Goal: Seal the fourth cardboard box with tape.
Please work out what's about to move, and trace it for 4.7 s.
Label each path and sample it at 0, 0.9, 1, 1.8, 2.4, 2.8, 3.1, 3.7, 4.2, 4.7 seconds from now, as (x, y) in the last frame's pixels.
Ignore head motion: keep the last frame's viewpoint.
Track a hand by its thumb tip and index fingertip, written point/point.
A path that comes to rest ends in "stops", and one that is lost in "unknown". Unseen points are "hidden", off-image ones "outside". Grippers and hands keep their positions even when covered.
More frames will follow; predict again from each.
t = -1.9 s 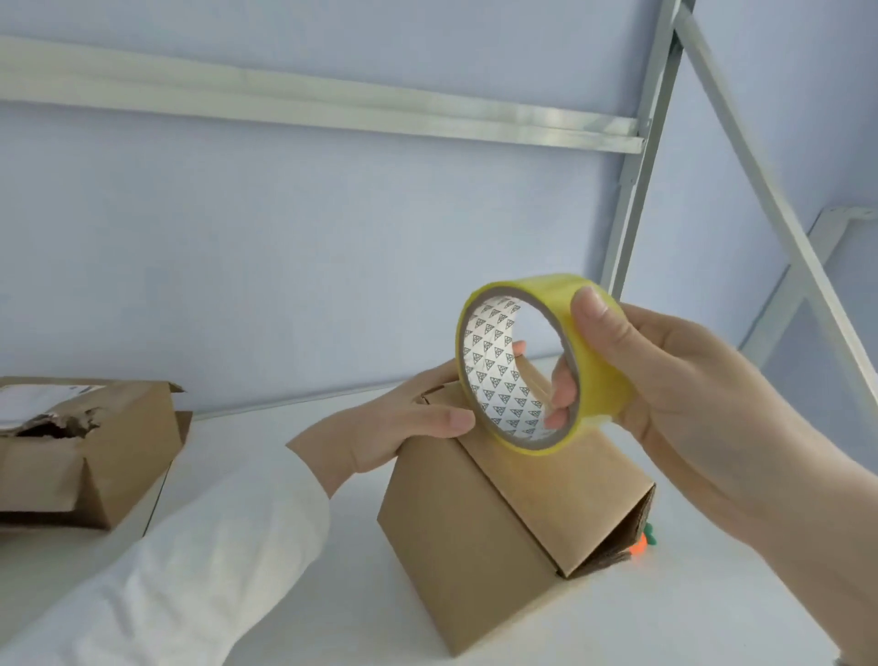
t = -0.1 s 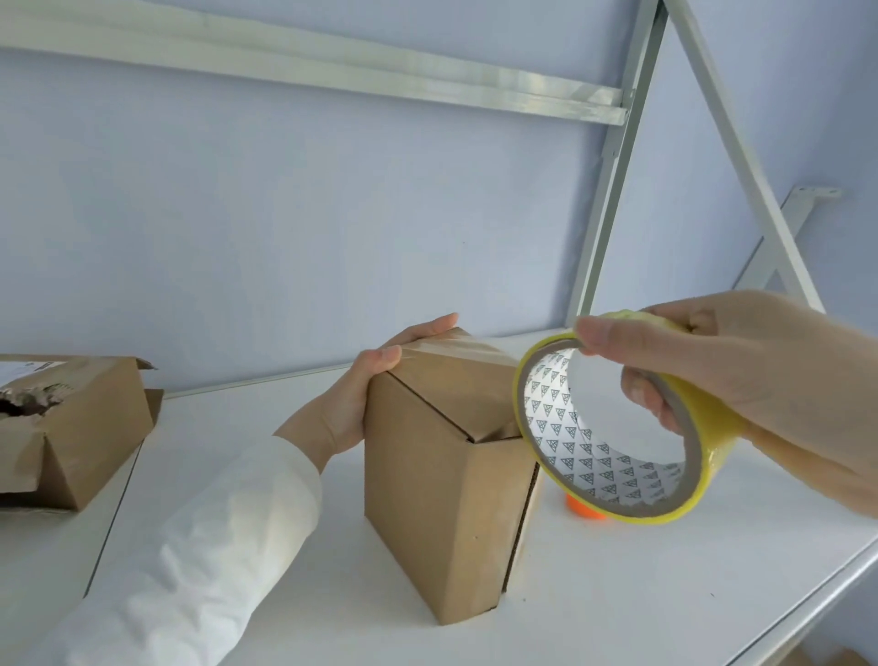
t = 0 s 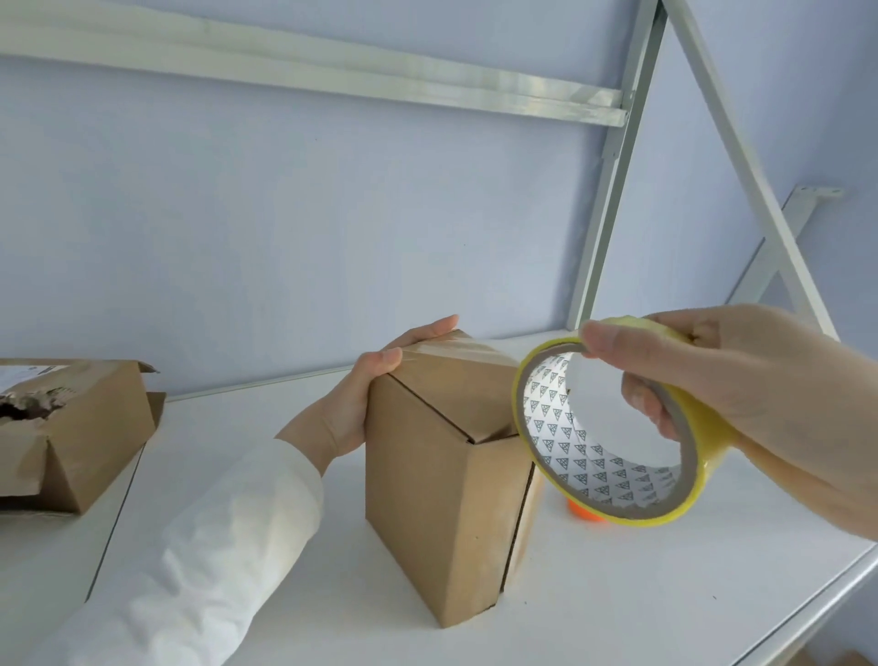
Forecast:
brown cardboard box with torn shipping label: hidden (469, 481) (469, 482) (484, 493) (485, 489) (455, 460) (386, 470) (355, 483) (359, 488) (365, 485)
yellow tape roll: hidden (617, 428) (614, 480) (605, 530) (601, 525) (542, 372) (357, 337) (300, 367) (400, 376) (369, 320)

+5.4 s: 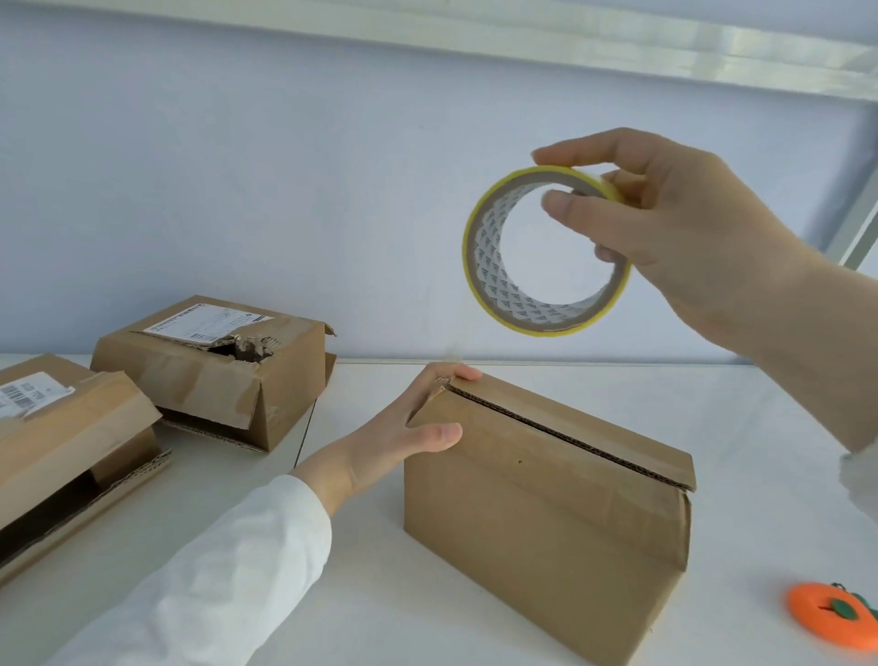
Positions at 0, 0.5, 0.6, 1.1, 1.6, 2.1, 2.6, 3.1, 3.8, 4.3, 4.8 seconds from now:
brown cardboard box with torn shipping label: (546, 511) (543, 515) (543, 514) hidden hidden hidden (567, 492) (562, 456) (573, 448) (576, 451) (571, 442)
yellow tape roll: (547, 251) (666, 407) (693, 424) hidden hidden hidden (738, 643) (659, 590) (653, 645) outside outside
right hand: (534, 193)/(526, 156) (643, 409)/(638, 322) (681, 424)/(643, 334) unknown

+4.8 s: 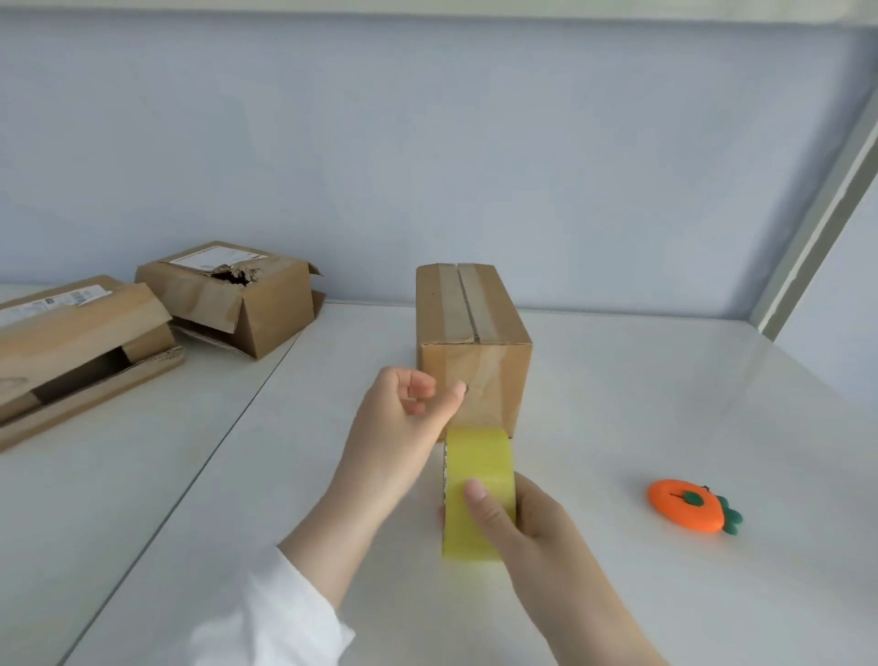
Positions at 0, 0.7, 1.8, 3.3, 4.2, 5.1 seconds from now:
yellow tape roll: (477, 494) (474, 487) (481, 455) (495, 454) (492, 459) (363, 498)
orange carrot-shaped cutter: (691, 507) (689, 499) (552, 352) (493, 369) (575, 351) (385, 402)
left hand: (457, 380)/(438, 381) (474, 411)/(454, 390) (500, 417)/(500, 421) (489, 399)/(477, 396) (486, 404)/(474, 396) (369, 447)/(307, 404)
right hand: (467, 472)/(448, 487) (665, 527)/(673, 483) (527, 354)/(509, 326) (481, 382)/(467, 365) (545, 360)/(534, 344) (345, 416)/(332, 377)

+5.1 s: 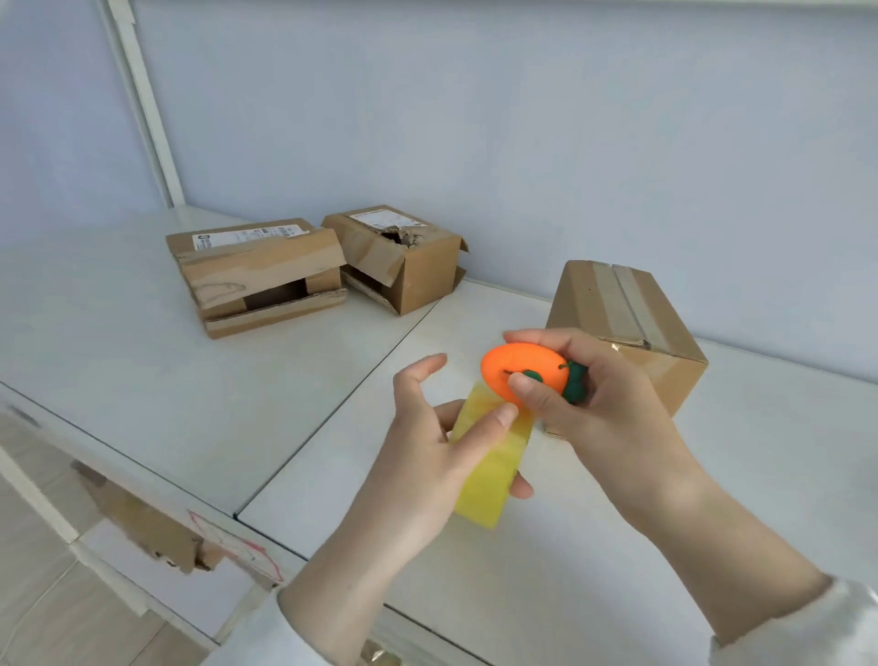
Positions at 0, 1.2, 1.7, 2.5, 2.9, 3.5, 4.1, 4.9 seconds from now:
brown cardboard box with torn shipping label: (624, 343) (624, 343) (629, 348) (651, 398) (649, 414) (679, 425) (676, 430) (664, 433)
yellow tape roll: (490, 456) (395, 347) stops
orange carrot-shaped cutter: (531, 375) (432, 346) stops
left hand: (523, 407)/(470, 355) (638, 338)/(638, 292) (640, 349)/(632, 311) (677, 337)/(675, 335) (572, 323)/(587, 320) (589, 325)/(566, 307) (687, 340)/(676, 307) (634, 272)/(592, 239)
right hand: (503, 374)/(504, 335) (657, 329)/(656, 303) (647, 362)/(643, 321) (778, 400)/(716, 375) (770, 372)/(791, 346) (800, 365)/(777, 373) (696, 338)/(701, 295) (775, 301)/(795, 263)

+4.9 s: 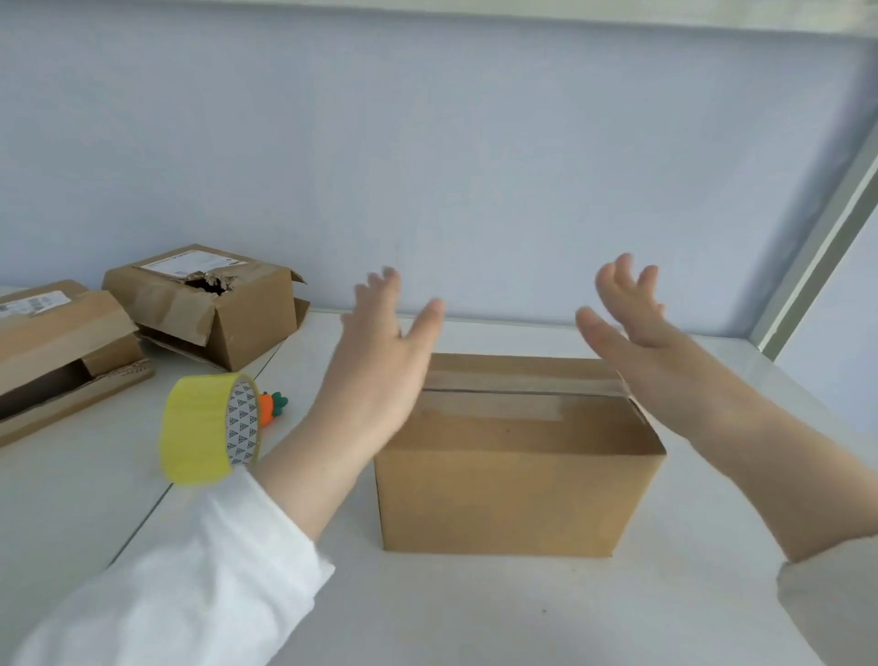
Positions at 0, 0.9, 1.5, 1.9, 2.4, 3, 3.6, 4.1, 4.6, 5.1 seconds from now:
brown cardboard box with torn shipping label: (510, 456) (510, 456) (499, 454) (504, 428) (504, 432) (495, 439) (501, 441) (510, 472) (501, 514) (491, 511)
left hand: (445, 294)/(406, 262) (336, 380)/(364, 361) (393, 392)/(443, 413) (395, 338)/(444, 361) (412, 384)/(432, 337) (503, 374)/(503, 320) (470, 293)/(461, 250) (417, 396)/(422, 397) (476, 411)/(474, 334) (522, 454)/(521, 369)
right hand: (572, 302)/(586, 258) (689, 401)/(610, 384) (602, 405)/(550, 411) (588, 368)/(552, 382) (648, 418)/(587, 353) (507, 379)/(504, 323) (616, 307)/(588, 262) (606, 384)/(577, 358) (558, 400)/(560, 359) (539, 472)/(513, 364)

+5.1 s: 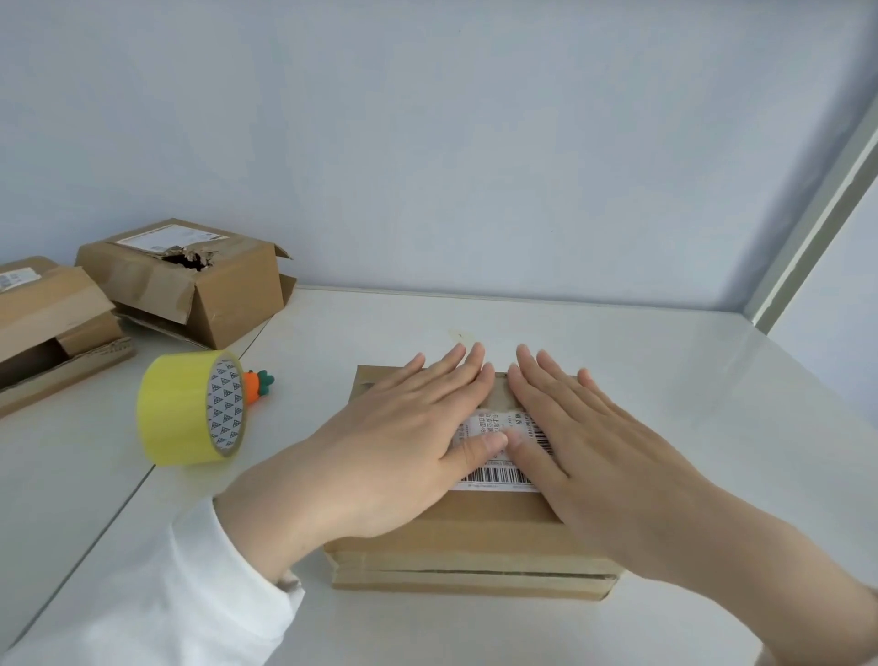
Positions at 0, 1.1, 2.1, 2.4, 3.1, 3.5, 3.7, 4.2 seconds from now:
brown cardboard box with torn shipping label: (477, 488) (524, 327) (536, 364) (545, 354) (543, 312) (535, 330) (526, 323) (530, 384)
left hand: (508, 431)/(509, 345) (536, 441)/(449, 264) (543, 343)/(453, 303) (538, 341)/(457, 302) (571, 334)/(466, 267) (551, 325)/(469, 259) (540, 357)/(482, 182) (483, 300)/(474, 274)
right hand: (524, 448)/(501, 340) (543, 421)/(612, 274) (557, 370)/(597, 286) (567, 332)/(595, 295) (556, 356)/(586, 284) (596, 348)/(586, 310) (699, 271)/(582, 276) (784, 348)/(610, 345)

